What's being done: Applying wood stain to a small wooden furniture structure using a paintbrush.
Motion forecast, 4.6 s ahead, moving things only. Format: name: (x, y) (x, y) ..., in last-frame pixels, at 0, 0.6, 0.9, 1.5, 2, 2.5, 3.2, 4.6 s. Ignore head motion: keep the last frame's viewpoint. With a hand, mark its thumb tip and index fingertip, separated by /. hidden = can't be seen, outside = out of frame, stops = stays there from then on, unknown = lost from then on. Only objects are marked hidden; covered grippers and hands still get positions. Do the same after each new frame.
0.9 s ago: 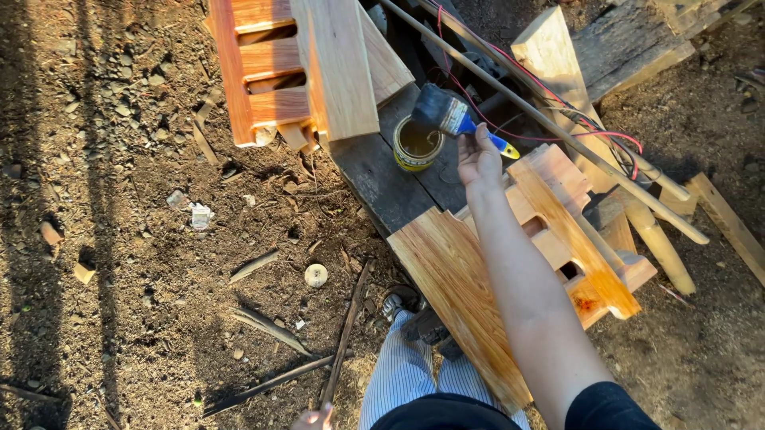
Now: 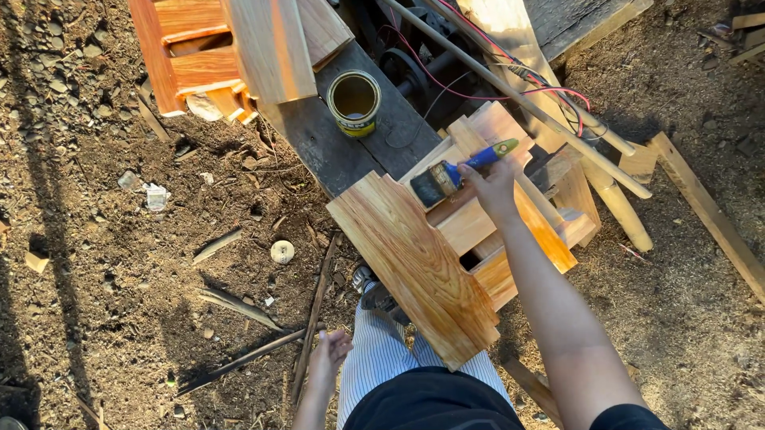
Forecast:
blue-handled paintbrush: (461, 171) (493, 147) (457, 183) (539, 120) (513, 95) (476, 190) (508, 154) (540, 219)
left hand: (322, 331)/(343, 331) (362, 338)/(383, 334) (377, 340)/(398, 337) (364, 364)/(378, 365) (366, 382)/(378, 384) (373, 380)/(384, 382) (370, 393)/(380, 392) (365, 393)/(375, 391)
right hand: (464, 167)/(472, 157) (483, 144)/(493, 139) (458, 174)/(466, 168) (532, 115)/(542, 107) (511, 89)/(523, 76) (476, 189)/(480, 178) (505, 147)/(513, 141) (536, 218)/(541, 214)

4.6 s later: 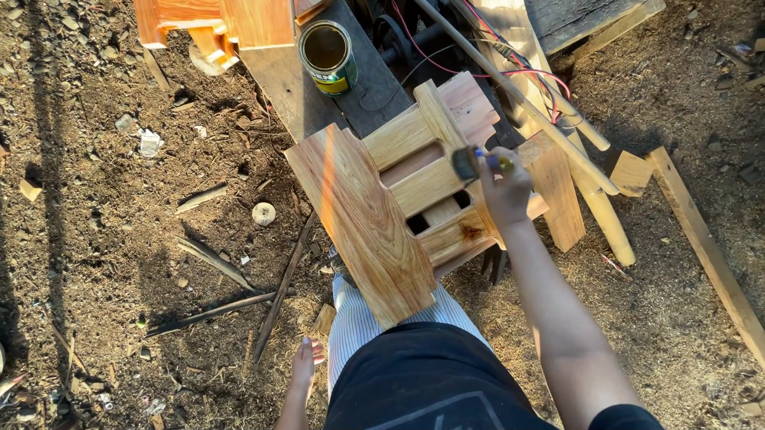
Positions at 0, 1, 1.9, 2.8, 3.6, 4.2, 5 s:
blue-handled paintbrush: (482, 164) (525, 173) (458, 119) (437, 71) (631, 21) (711, 134) (719, 146)
slatted wooden furniture panel: (393, 201) (393, 201) (406, 195) (397, 190) (441, 161) (569, 276) (596, 314)
left hand: (305, 335)/(319, 339) (305, 186)/(319, 189) (303, 187)/(323, 191) (299, 193)/(312, 196) (305, 183)/(305, 152) (354, 285)/(349, 215) (443, 294)/(464, 259)
right hand: (478, 161)/(484, 159) (543, 162)/(549, 159) (470, 95)/(472, 95) (447, 41)/(449, 46) outside outside/(743, 106) outside

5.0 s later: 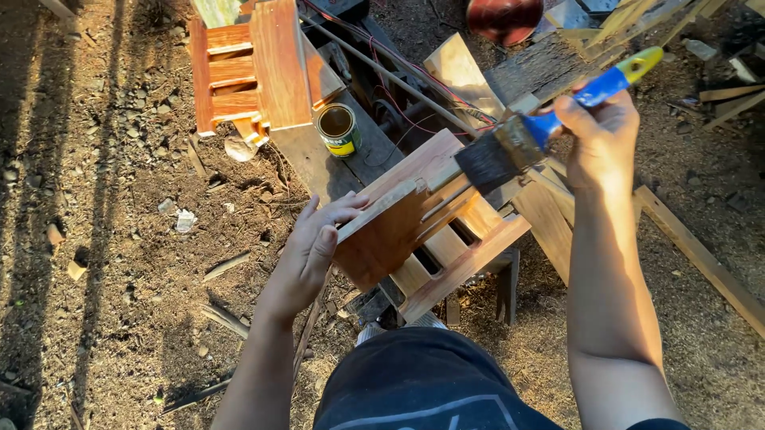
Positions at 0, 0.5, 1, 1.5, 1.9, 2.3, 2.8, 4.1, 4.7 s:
blue-handled paintbrush: (549, 123) (543, 118) (521, 138) (533, 143) (563, 130) (559, 144) (530, 100) (525, 118) (502, 151)
left hand: (331, 225)/(363, 216) (341, 237)/(374, 221) (336, 234)/(368, 220) (337, 232)/(367, 218) (336, 231)/(366, 217) (337, 230)/(369, 216) (339, 228)/(372, 213) (338, 227)/(367, 211) (331, 218)/(363, 207)
right hand: (566, 99)/(581, 91) (551, 97)/(579, 81) (516, 130)/(541, 126) (523, 145)/(537, 133) (551, 132)/(562, 125) (548, 141)/(571, 134) (512, 100)/(524, 87) (497, 131)/(515, 120) (479, 156)/(497, 138)

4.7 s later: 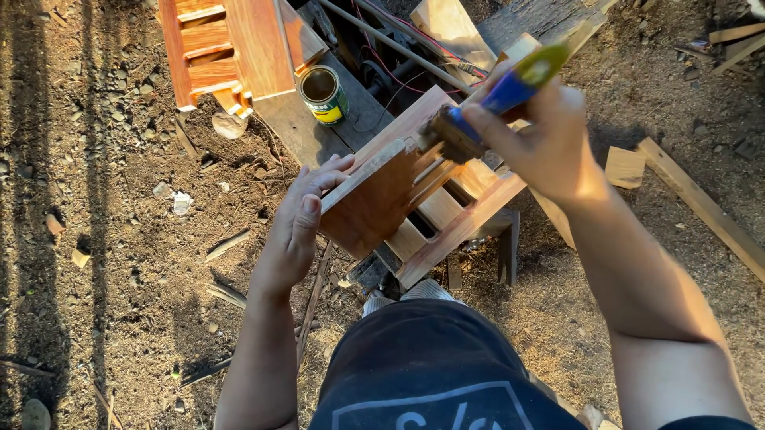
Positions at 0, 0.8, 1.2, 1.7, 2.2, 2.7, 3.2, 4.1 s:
blue-handled paintbrush: (493, 106) (504, 102) (510, 100) (487, 170) (487, 165) (482, 186) (479, 206) (471, 212)
left hand: (313, 193)/(349, 179) (310, 196)/(343, 181) (306, 193)/(341, 178) (298, 195)/(334, 177) (299, 197)/(335, 181) (303, 209)/(342, 191) stops
right hand: (468, 114)/(486, 92) (496, 95)/(518, 80) (508, 85)/(526, 75) (506, 159)/(515, 159) (501, 152)/(510, 149) (493, 172)/(500, 169) (488, 199)/(510, 202) (467, 206)/(485, 212)

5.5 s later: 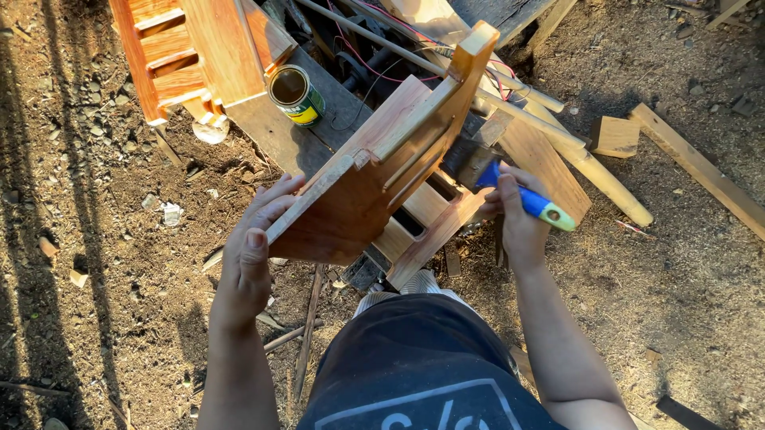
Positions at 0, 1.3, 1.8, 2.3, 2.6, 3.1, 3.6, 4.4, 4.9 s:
blue-handled paintbrush: (503, 179) (466, 172) (467, 168) (468, 170) (482, 167) (471, 178) (458, 164) (455, 174) (442, 166)
left hand: (257, 230)/(302, 201) (254, 220)/(297, 190) (256, 219)/(299, 191) (255, 221)/(300, 194) (252, 225)/(297, 194) (249, 222)/(294, 192) (252, 224)/(296, 193) (241, 218)/(285, 189) (241, 220)/(286, 189)
right hand: (509, 182)/(501, 175) (471, 182)/(472, 174) (467, 175)/(468, 168) (472, 172)/(471, 169) (487, 170)/(486, 168) (476, 185)/(477, 181) (455, 168)/(457, 164) (475, 186)/(462, 171) (449, 180)/(442, 166)

